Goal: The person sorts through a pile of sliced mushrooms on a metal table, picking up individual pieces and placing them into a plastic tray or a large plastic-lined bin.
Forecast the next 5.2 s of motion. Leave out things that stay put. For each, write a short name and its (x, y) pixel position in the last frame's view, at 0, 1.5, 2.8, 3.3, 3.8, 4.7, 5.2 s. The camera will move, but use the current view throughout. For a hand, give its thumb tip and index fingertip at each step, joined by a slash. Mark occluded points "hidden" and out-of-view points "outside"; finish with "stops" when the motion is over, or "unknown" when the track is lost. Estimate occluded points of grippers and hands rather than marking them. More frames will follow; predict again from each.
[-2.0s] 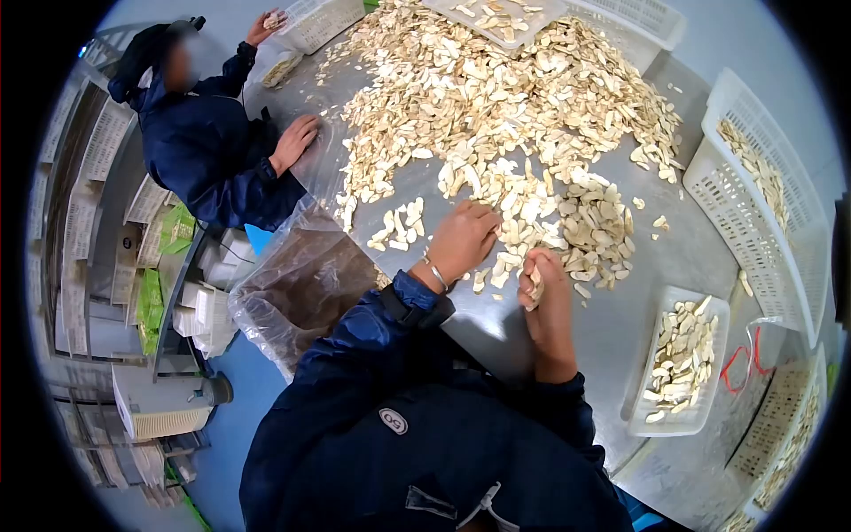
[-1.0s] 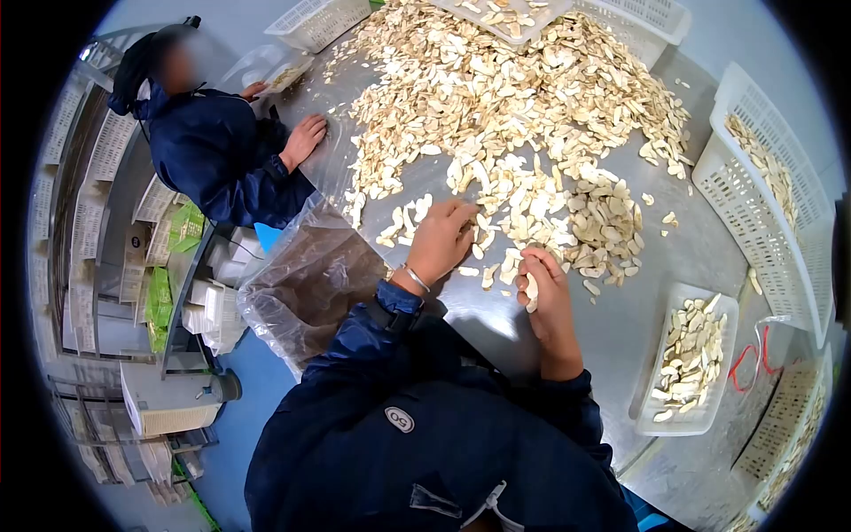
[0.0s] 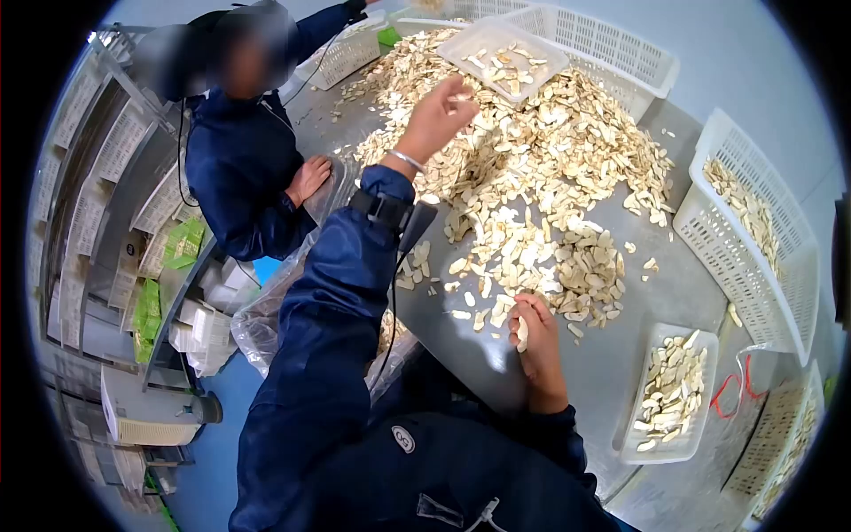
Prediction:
handful of mushroom slices: (521, 331) (514, 330) (510, 332) (489, 336) (497, 339) (505, 336) (505, 336)
narrow white mushroom slice: hidden (422, 293) (428, 300) (482, 318) hidden hidden hidden
small cluster of mushroom slices: (415, 265) (415, 265) (415, 265) (415, 265) (410, 263) (398, 271) hidden
left hand: (475, 110)/(473, 95) (383, 272)/(379, 261) (417, 305)/(419, 296) (466, 324)/(469, 311) (417, 276)/(411, 264) (391, 250)/(390, 245) (409, 251)/(409, 247)
right hand: (520, 304)/(514, 299) (514, 304)/(509, 301) (510, 307)/(504, 305) (498, 308)/(478, 310) (500, 309)/(488, 324) (502, 308)/(497, 313) (502, 308)/(497, 312)

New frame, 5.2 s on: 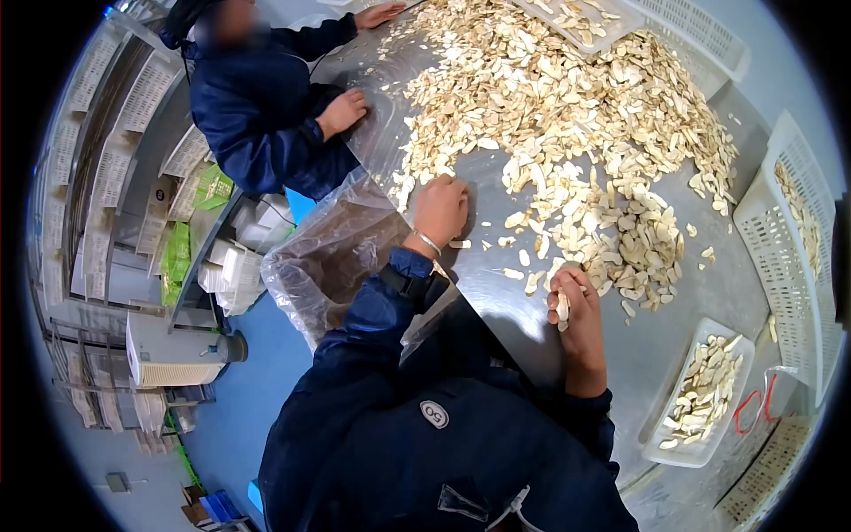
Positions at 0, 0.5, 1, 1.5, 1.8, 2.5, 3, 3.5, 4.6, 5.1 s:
long white mushroom slice: hidden hidden (517, 191) (552, 242) hidden hidden hidden hidden hidden hidden
long cream mushroom slice: hidden hidden hidden hidden hidden (537, 190) (532, 226) (564, 8) hidden hidden
left hand: (463, 198)/(463, 194) (533, 190)/(529, 178) (512, 185)/(511, 182) (546, 237)/(552, 230) (532, 181)/(548, 170) (523, 189)/(521, 204) (524, 215)/(508, 231) (554, 9)/(569, 29) (559, 219)/(561, 200) (535, 223)/(532, 222)

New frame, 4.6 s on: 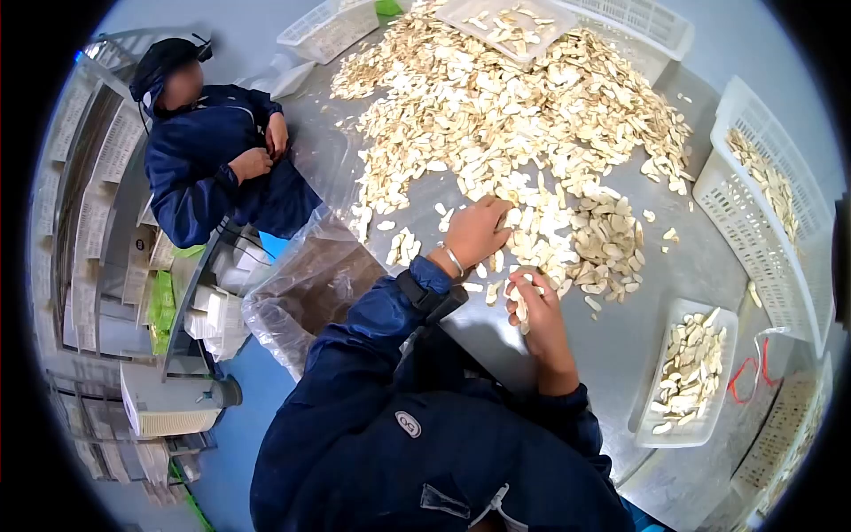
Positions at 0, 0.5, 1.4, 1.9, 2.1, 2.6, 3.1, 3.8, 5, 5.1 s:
loose bunch of mushroom slices: hidden hidden (458, 224) (458, 224) (458, 224) (458, 224) (467, 239) (450, 241) (444, 250) (444, 250)
left hand: (508, 228)/(508, 210) (484, 236)/(482, 234) (502, 268)/(498, 255) (469, 262)/(472, 256) (455, 267)/(456, 261) (473, 289)/(471, 284) (459, 227)/(463, 221) (464, 236)/(456, 231) (440, 194)/(445, 190) (451, 191)/(454, 188)
right hand: (518, 278)/(511, 279) (518, 278)/(510, 278) (537, 274)/(530, 258) (538, 274)/(530, 267) (534, 275)/(524, 272) (526, 278)/(517, 275) (510, 284)/(504, 285) stops

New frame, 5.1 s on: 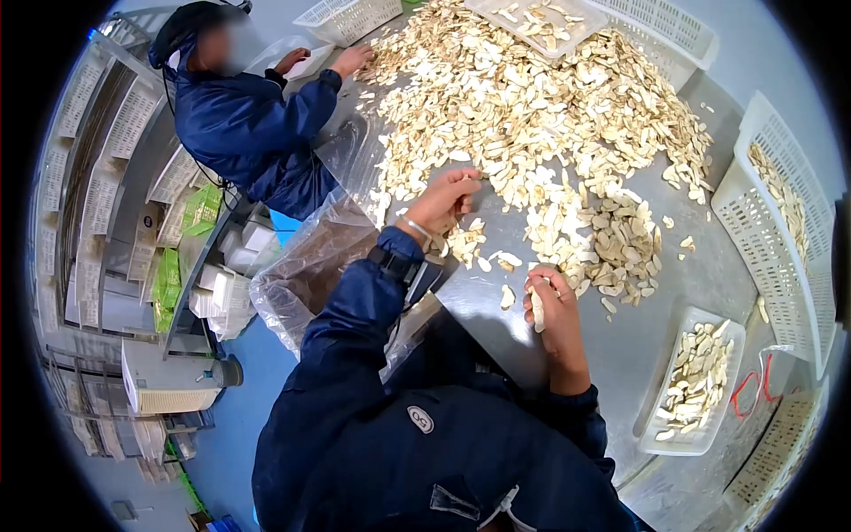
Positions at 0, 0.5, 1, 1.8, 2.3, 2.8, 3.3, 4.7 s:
pale mushroom slice: hidden hidden hidden hidden hidden (495, 174) (492, 192) hidden
left hand: (475, 182)/(479, 179) (492, 180)/(494, 191) (504, 186)/(498, 184) (498, 177)/(490, 172) (471, 194)/(468, 202) (503, 179)/(491, 176) (492, 187)/(484, 204) (513, 190)/(504, 187)

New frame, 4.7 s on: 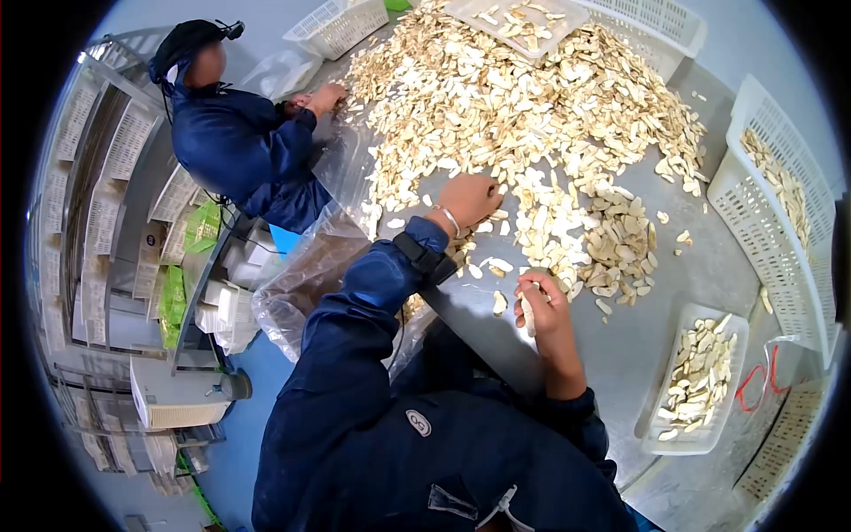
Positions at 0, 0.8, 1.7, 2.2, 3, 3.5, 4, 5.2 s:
handful of mushroom slices: (527, 313) (527, 313) (526, 314) (527, 316) (546, 306) stops
broad cream mushroom slice: hidden hidden (487, 218) (511, 186) (547, 293) hidden hidden hidden
oval white mushroom slice: hidden hidden hidden hidden hidden hidden (477, 210) (499, 215)
left hand: (501, 195)/(492, 193) (488, 204)/(487, 194) (485, 217)/(469, 228) (491, 188)/(493, 192) (565, 264)/(560, 265) (545, 195)/(551, 189) (478, 218)/(475, 207) (497, 219)/(500, 217)
right hand: (525, 284)/(519, 282) (525, 284)/(518, 283) (526, 285)/(518, 283) (525, 286)/(519, 282) (563, 273)/(542, 269) stops

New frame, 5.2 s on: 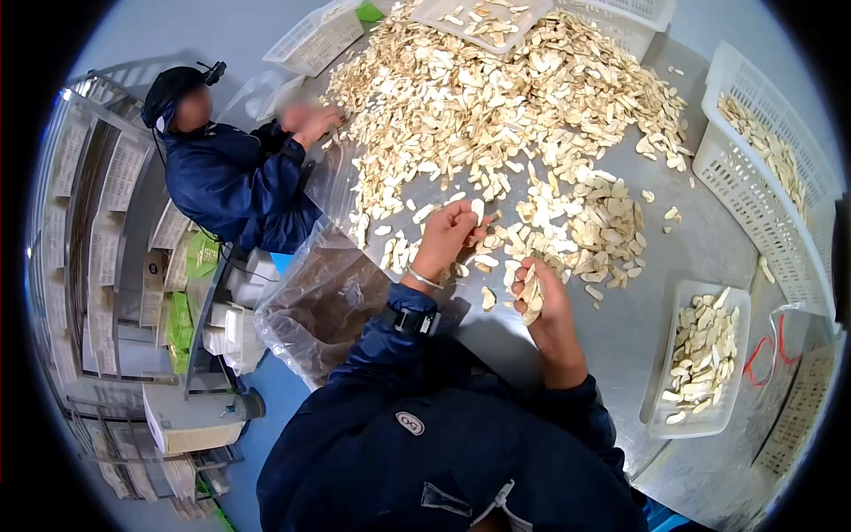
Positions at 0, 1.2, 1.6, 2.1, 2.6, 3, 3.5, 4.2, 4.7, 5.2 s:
handful of mushroom slices: (531, 295) (529, 295) (530, 294) (531, 295) (526, 294) (527, 296) (715, 358) hidden hidden hidden
oval white mushroom slice: (477, 211) (478, 227) (469, 219) (478, 233) hidden hidden hidden hidden hidden hidden
left hand: (476, 216)/(480, 213) (471, 221)/(475, 214) (464, 210)/(469, 210) (477, 239)/(474, 245) (472, 221)/(488, 215) (456, 229)/(474, 215) (447, 277)/(460, 262) (496, 336)/(514, 321) (465, 293)/(478, 286) (474, 310)/(487, 306)
right hand: (541, 262)/(523, 263) (538, 264)/(522, 264) (540, 264)/(524, 262) (542, 263)/(526, 262) (540, 260)/(519, 264) (539, 263)/(517, 265) (749, 354)/(740, 331) (570, 289)/(575, 273) (514, 263)/(515, 252) (516, 271)/(524, 260)

